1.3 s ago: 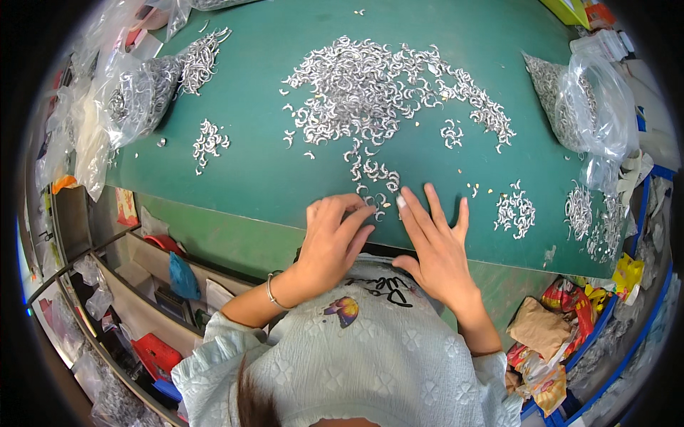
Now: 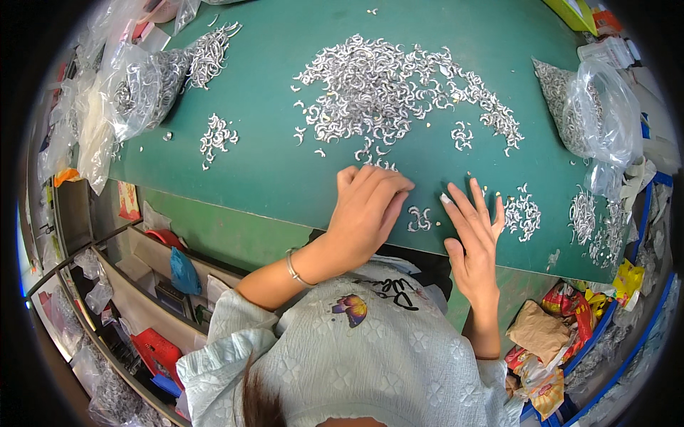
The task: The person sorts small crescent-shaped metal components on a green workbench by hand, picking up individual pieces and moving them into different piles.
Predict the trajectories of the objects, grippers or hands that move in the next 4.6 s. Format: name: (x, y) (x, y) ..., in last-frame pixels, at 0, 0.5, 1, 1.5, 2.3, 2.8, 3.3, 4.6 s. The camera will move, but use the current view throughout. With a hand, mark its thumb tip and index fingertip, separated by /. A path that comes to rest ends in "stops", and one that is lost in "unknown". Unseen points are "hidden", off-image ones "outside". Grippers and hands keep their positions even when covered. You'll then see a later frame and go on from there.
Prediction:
crescent metal piece: hidden (394, 200) (436, 183) (464, 188) hidden hidden hidden hidden
left hand: (395, 198)/(405, 186) (365, 219)/(366, 208) (401, 199)/(409, 185) (394, 223)/(407, 205) (366, 200)/(371, 173) (370, 206)/(375, 179) (367, 214)/(372, 196) (368, 212)/(382, 197)
right hand: (439, 237)/(445, 205) (399, 210)/(400, 192) (440, 189)/(446, 174) (465, 198)/(470, 192) (414, 202)/(414, 175) (427, 198)/(428, 186) (417, 207)/(415, 195) (474, 215)/(467, 202)

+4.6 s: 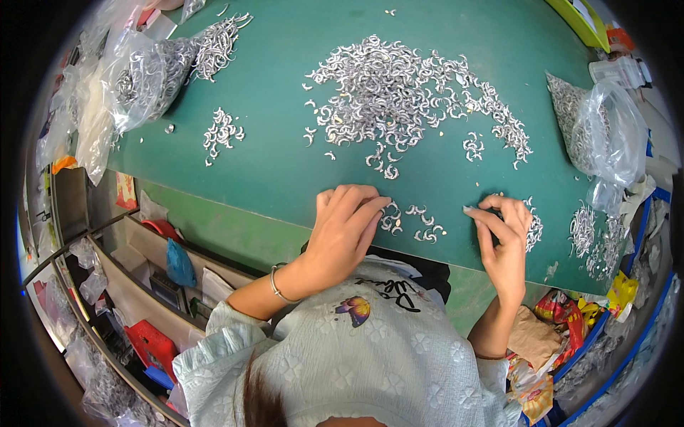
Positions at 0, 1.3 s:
left hand: (373, 217)/(388, 203) (367, 205)/(378, 188)
right hand: (477, 224)/(471, 211) (420, 225)/(409, 190)

